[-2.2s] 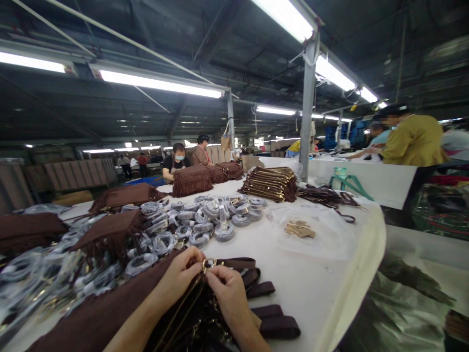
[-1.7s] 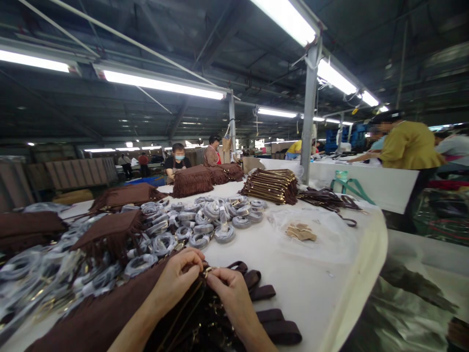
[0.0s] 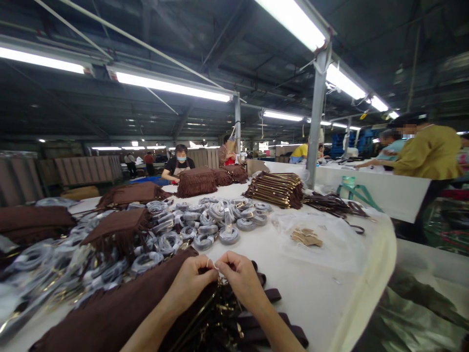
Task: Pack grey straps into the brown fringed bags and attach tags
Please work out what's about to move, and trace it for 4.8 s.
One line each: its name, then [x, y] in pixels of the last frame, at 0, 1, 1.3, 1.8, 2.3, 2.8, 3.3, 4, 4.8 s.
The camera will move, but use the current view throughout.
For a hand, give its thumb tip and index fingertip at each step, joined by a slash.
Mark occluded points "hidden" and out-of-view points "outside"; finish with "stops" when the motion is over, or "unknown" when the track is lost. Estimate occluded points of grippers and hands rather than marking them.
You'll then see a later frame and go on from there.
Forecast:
brown fringed bag: [132, 308] [135, 307] [135, 305] [134, 304] [136, 324] [128, 329] [126, 337] [116, 326] [108, 349]
tan paper hang tag: hidden [234, 280] [226, 286] [208, 257] [191, 230] [203, 298] [203, 298] [190, 285] [190, 308]
left hand: [221, 271]/[218, 279] [209, 260]/[208, 263] [218, 266]/[221, 256] [224, 279]/[225, 281] [195, 236]/[190, 236] outside/[149, 331] outside [52, 340]/[66, 347] outside
right hand: [217, 263]/[220, 274] [236, 280]/[226, 261] [222, 270]/[222, 255] [227, 254]/[220, 260] [224, 290]/[212, 282] [230, 290]/[232, 298] outside [153, 330]/[151, 331] outside

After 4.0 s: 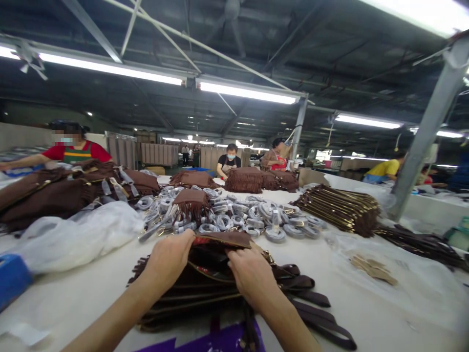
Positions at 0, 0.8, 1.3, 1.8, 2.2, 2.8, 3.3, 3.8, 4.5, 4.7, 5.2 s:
brown fringed bag: [213, 250] [211, 259] [209, 265] [215, 260] [215, 260] [214, 262] [203, 260] [75, 265] outside [2, 314] [6, 308]
tan paper hang tag: [256, 248] [262, 259] [262, 259] [262, 259] [262, 259] [262, 259] hidden hidden [82, 301] hidden hidden
left hand: [190, 240]/[192, 248] [146, 308]/[155, 312] [156, 342]/[160, 347] [176, 324]/[186, 311] [187, 323]/[180, 327] [153, 314]/[142, 339] [198, 285]/[203, 257] [80, 241]/[93, 243] outside/[66, 309] [16, 301]/[46, 288] [17, 292]/[43, 284]
right hand: [232, 263]/[227, 265] [175, 320]/[167, 327] unknown

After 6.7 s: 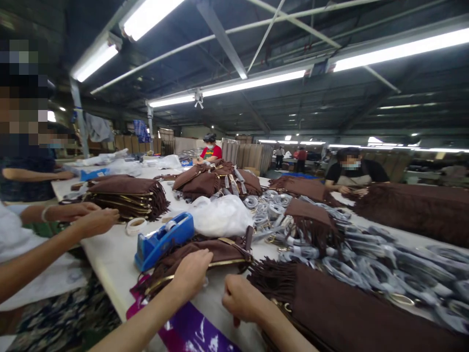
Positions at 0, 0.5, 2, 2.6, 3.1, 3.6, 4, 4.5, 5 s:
brown fringed bag: [198, 258] [273, 270] stops
brown fringed bag: [348, 311] [348, 311] [348, 311] [348, 311] [348, 311] [353, 311] [344, 295] [370, 305] [418, 339]
left hand: [198, 267]/[211, 256] [223, 320]/[243, 311] unknown
right hand: [231, 297]/[226, 303] outside unknown

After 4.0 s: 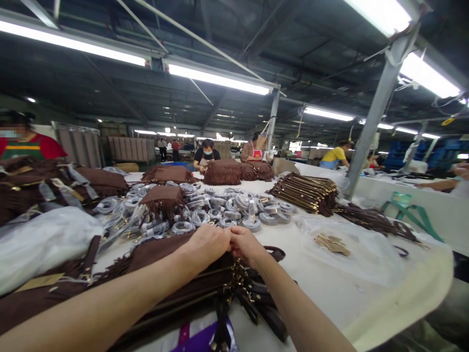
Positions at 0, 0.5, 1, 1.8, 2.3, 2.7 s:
brown fringed bag: [165, 254] [185, 248] [199, 249] [189, 246] [177, 252] [177, 249]
left hand: [221, 241]/[223, 243] [98, 302]/[130, 291] [176, 239]/[179, 245] [161, 241]/[166, 245] [215, 248]/[224, 248] [211, 246]/[223, 236]
right hand: [219, 233]/[223, 237] [239, 236]/[240, 242] [238, 241]/[237, 251] [206, 252]/[208, 263] [226, 241]/[227, 246] [227, 242]/[228, 246]

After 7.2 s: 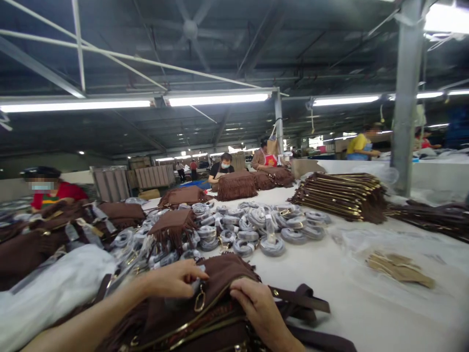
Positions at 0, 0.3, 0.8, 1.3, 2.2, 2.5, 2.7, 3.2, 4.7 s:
brown fringed bag: [194, 301] [197, 299] [188, 284] [180, 290] [184, 290] [183, 292] [181, 294] [182, 290] [186, 300]
right hand: [231, 290]/[230, 301] [233, 288]/[234, 300] [227, 276]/[229, 289] [228, 277]/[230, 285] [225, 272]/[230, 282] [231, 269]/[231, 276] [232, 276]/[234, 278] [235, 274]/[238, 284] [242, 260]/[239, 269]

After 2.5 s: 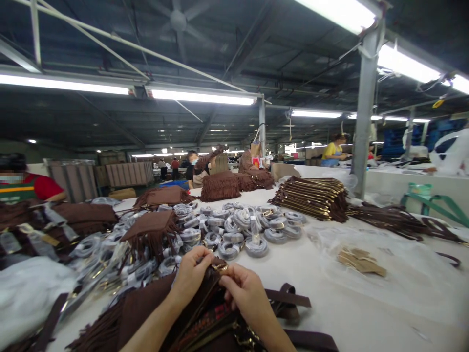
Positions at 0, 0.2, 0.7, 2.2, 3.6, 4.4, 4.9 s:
brown fringed bag: [165, 308] [163, 312] [164, 307] [169, 318] [176, 298] [172, 305] [162, 319]
coiled grey strap: hidden hidden hidden hidden outside [164, 338] [169, 321]
left hand: [212, 256]/[212, 265] [212, 255]/[212, 264] [213, 263]/[214, 265] [214, 263]/[216, 265] [165, 290]/[166, 299] [143, 300]/[143, 316] outside
right hand: [220, 276]/[220, 283] [222, 284]/[223, 286] [225, 282]/[228, 292] [232, 265]/[228, 275] outside/[172, 351] [190, 305]/[184, 278] outside

